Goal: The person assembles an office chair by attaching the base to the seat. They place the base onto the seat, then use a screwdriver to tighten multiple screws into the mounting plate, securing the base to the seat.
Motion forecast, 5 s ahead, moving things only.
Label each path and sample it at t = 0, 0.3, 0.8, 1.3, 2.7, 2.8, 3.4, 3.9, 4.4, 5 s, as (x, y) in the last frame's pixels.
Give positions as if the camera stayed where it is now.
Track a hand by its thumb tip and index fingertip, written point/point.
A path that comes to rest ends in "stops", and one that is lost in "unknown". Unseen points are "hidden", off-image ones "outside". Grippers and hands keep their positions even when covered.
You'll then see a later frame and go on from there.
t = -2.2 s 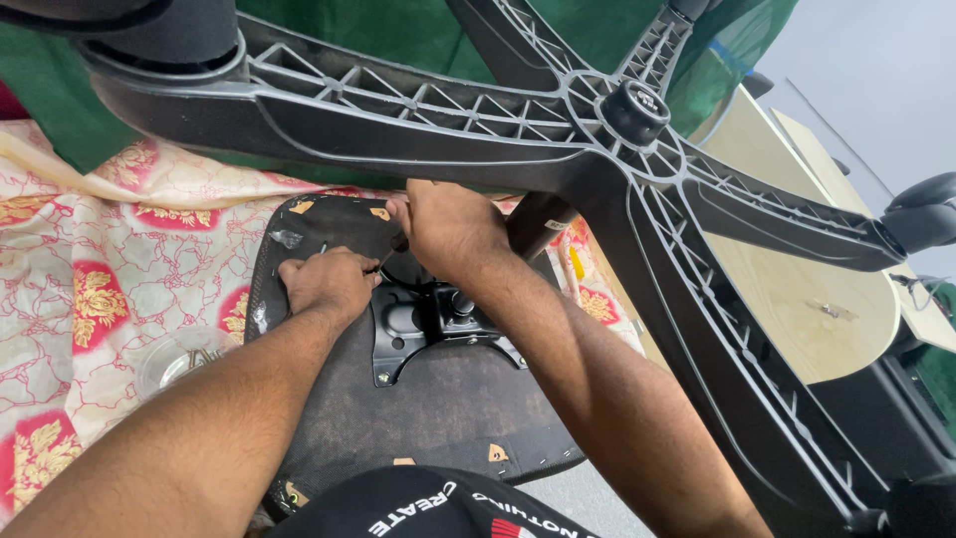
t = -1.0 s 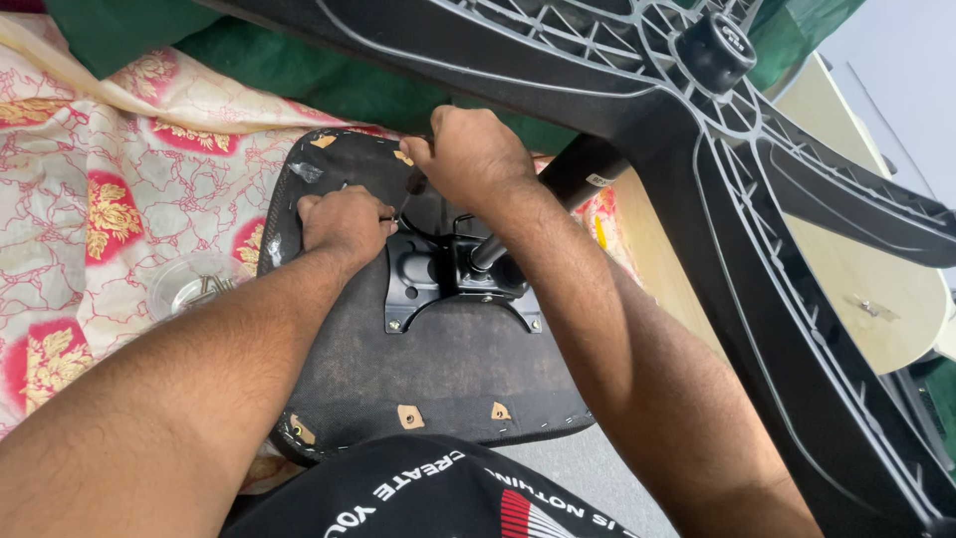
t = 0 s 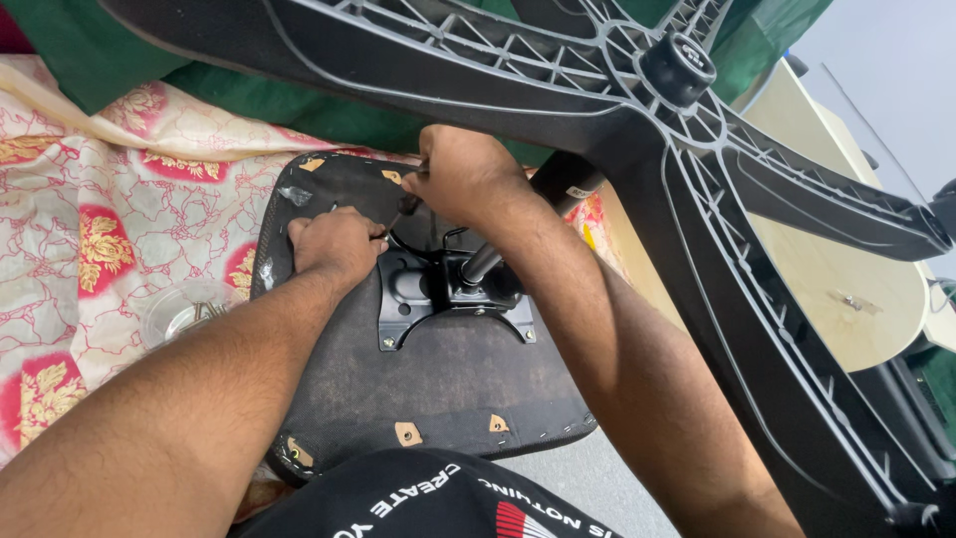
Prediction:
black-handled screwdriver: (409, 203) (405, 204) (407, 191) (389, 194) (382, 334) (381, 332) (391, 334) (417, 356) (545, 369) (628, 336)
small metal screw: hidden hidden hidden hidden hidden hidden hidden (207, 389) (469, 365) (632, 350)
left hand: (385, 245)/(380, 236) (385, 244)/(382, 232) (385, 243)/(382, 235) (381, 243)/(381, 235) (187, 350)/(188, 348) (187, 349)/(185, 349) (171, 331)/(173, 322) (225, 328)/(215, 312) (461, 370)/(453, 356) (591, 336)/(596, 327)
right hand: (411, 185)/(430, 173) (411, 187)/(411, 157) (405, 169)/(417, 155) (377, 196)/(389, 162) (403, 375)/(412, 346) (404, 375)/(413, 346) (417, 371)/(425, 344) (436, 378)/(444, 354) (568, 387)/(581, 368) (645, 356)/(657, 344)

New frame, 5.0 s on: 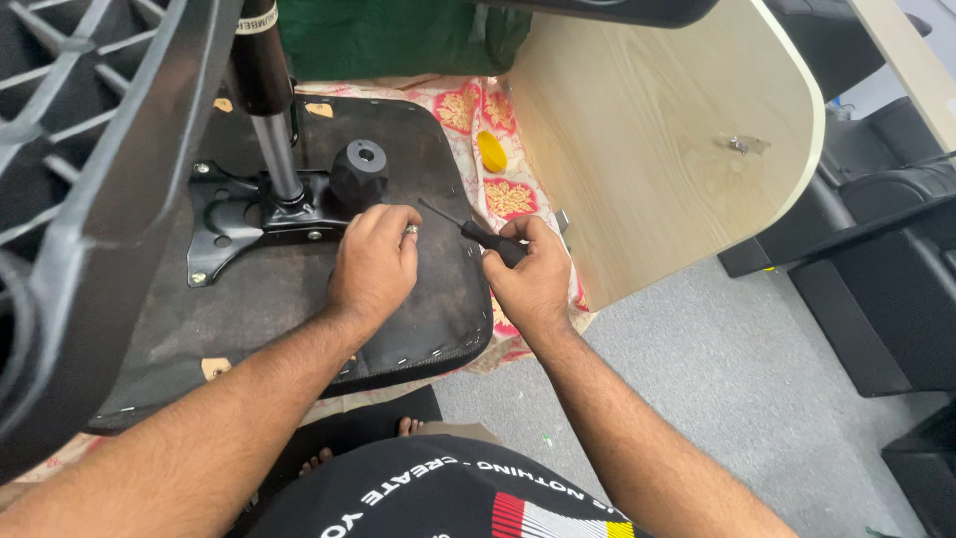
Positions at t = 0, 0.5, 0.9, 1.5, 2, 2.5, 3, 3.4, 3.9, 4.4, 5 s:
black-handled screwdriver: (474, 232) (473, 216) (478, 209) (469, 173) (472, 190) (471, 226) (475, 225) (474, 212) (460, 209) (463, 203) (464, 198)
small metal screw: (411, 229) (389, 118) (378, 145) (377, 171) (436, 219) hidden hidden hidden hidden hidden (360, 186)
left hand: (414, 233)/(416, 221) (370, 125)/(374, 114) (364, 160)/(363, 146) (363, 189)/(368, 176) (361, 140)/(364, 124) (432, 183)/(436, 170) (419, 205)/(423, 195) (345, 143)/(349, 138) (356, 185)/(357, 172) (364, 181)/(370, 166) (361, 185)/(364, 173)
right hand: (496, 253)/(509, 237) (496, 227)/(506, 212) (497, 219)/(506, 205) (490, 185)/(498, 167) (484, 206)/(498, 192) (488, 249)/(487, 235) (490, 244)/(488, 229) (488, 232)/(487, 215) (479, 228)/(481, 211) (480, 220)/(483, 202) (482, 214)/(484, 197)

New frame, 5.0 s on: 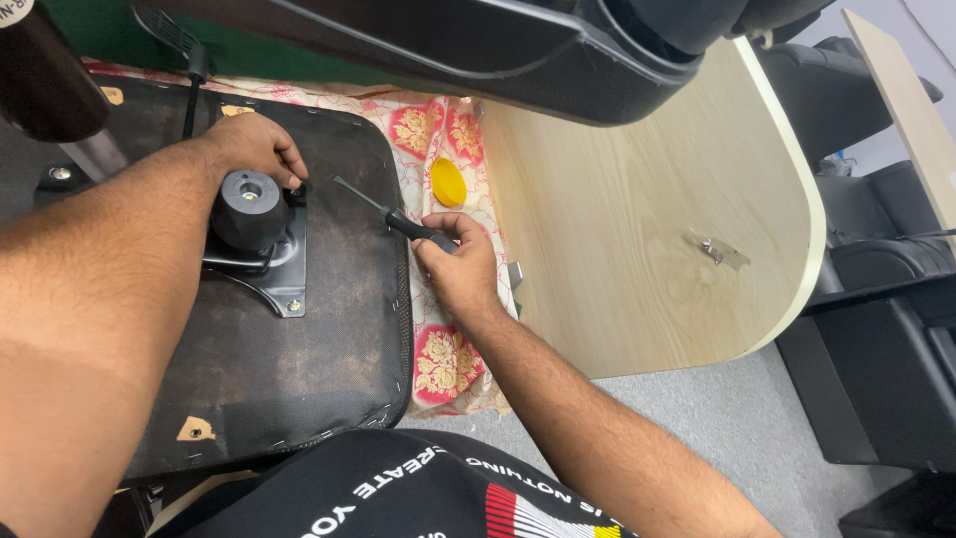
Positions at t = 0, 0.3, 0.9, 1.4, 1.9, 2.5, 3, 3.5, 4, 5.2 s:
black-handled screwdriver: (399, 223) (399, 221) (385, 192) (344, 127) (329, 130) (319, 118) (316, 117) (307, 116) (329, 116) (343, 168)
right hand: (417, 245)/(424, 224) (417, 243)/(424, 223) (398, 205)/(414, 176) (349, 112)/(376, 91) (328, 112)/(351, 83) (309, 85)/(325, 63) (309, 54)/(311, 79) (292, 63)/(303, 71) (335, 44)/(345, 44) (344, 151)/(364, 122)

